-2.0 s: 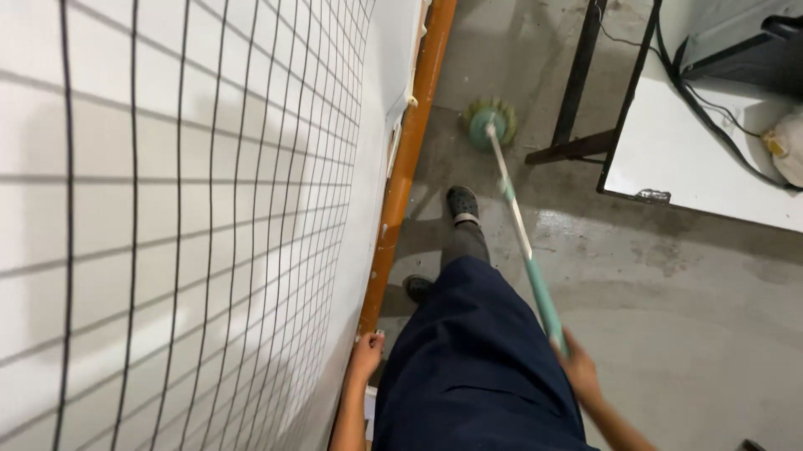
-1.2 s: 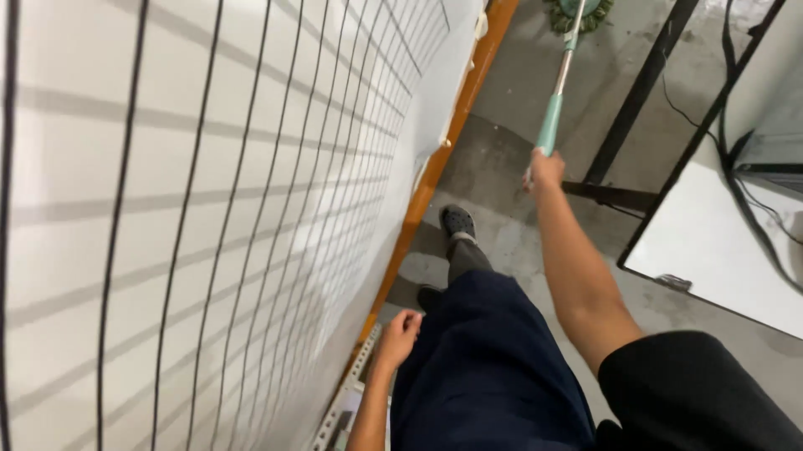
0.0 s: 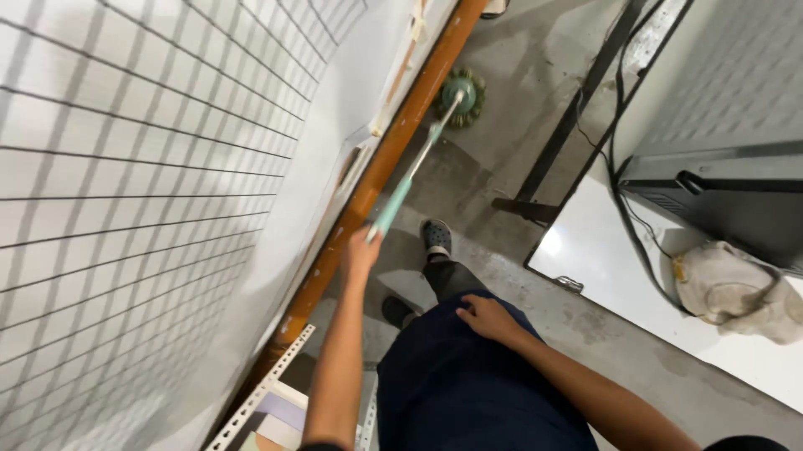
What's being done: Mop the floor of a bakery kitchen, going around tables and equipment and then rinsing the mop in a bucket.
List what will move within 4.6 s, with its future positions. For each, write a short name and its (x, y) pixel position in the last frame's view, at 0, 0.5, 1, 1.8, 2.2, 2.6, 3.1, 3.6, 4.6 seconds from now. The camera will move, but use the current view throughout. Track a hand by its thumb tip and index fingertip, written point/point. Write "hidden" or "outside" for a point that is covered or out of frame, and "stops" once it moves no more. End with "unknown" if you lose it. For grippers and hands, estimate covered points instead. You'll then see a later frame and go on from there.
teal spin mop with round green head: (422, 153) (404, 240) (382, 332) (430, 332) (477, 301) (432, 361) (446, 403) (529, 326) outside
left hand: (380, 234)/(375, 233) (388, 324)/(378, 326) (420, 442)/outside (550, 397)/(554, 394) (548, 385)/(551, 389) (510, 447)/(514, 446) (563, 438)/(571, 432) (631, 389)/(636, 394) outside
right hand: (458, 313)/(462, 300) (447, 316)/(456, 302) (403, 384)/(412, 362) (489, 346)/(466, 315) (500, 337)/(500, 300) (461, 385)/(460, 351) (495, 410)/(478, 385) (559, 350)/(552, 322) outside/(541, 426)

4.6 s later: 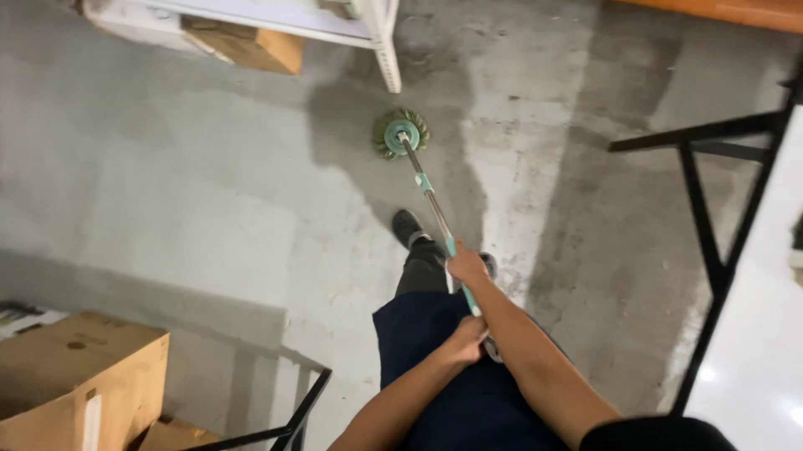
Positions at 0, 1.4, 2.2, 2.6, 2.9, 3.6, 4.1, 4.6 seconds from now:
teal spin mop with round green head: (434, 207) (308, 237) (294, 106) (297, 156) (290, 184) (285, 127) (259, 187) (267, 77)
left hand: (497, 312)/(503, 318) (301, 352)/(285, 331) (293, 175)/(281, 161) (294, 270)/(279, 252) (293, 288)/(279, 268) (304, 214)/(289, 203) (280, 288)/(267, 278) (284, 133)/(272, 128)
right hand: (452, 260)/(462, 235) (316, 287)/(335, 262) (498, 277)/(506, 275) (488, 218)/(489, 216) (488, 264)/(491, 264) (502, 242)/(508, 241) (489, 251)/(495, 249) (523, 243)/(528, 245)

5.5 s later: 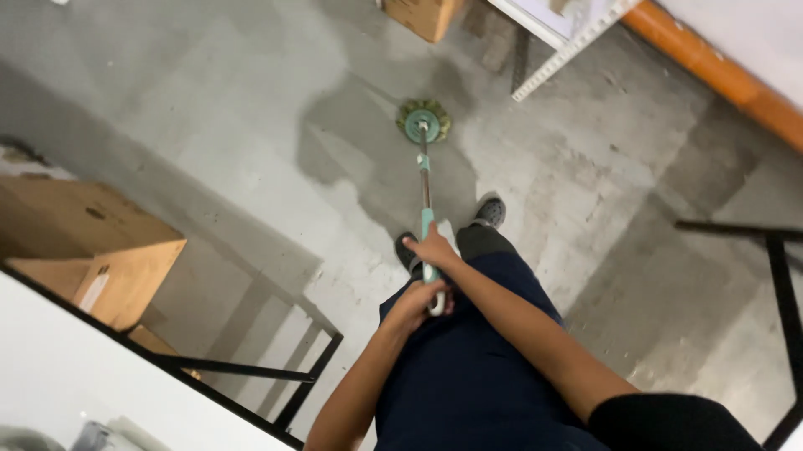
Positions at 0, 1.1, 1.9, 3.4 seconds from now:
teal spin mop with round green head: (425, 188) (631, 311) (497, 252) (544, 361)
left hand: (446, 286)/(446, 293) (591, 379)/(591, 404) (468, 360)/(464, 367) (480, 432)/(471, 431)
right hand: (409, 240)/(432, 220) (597, 349)/(610, 339) (450, 305)/(475, 284) (491, 374)/(514, 367)

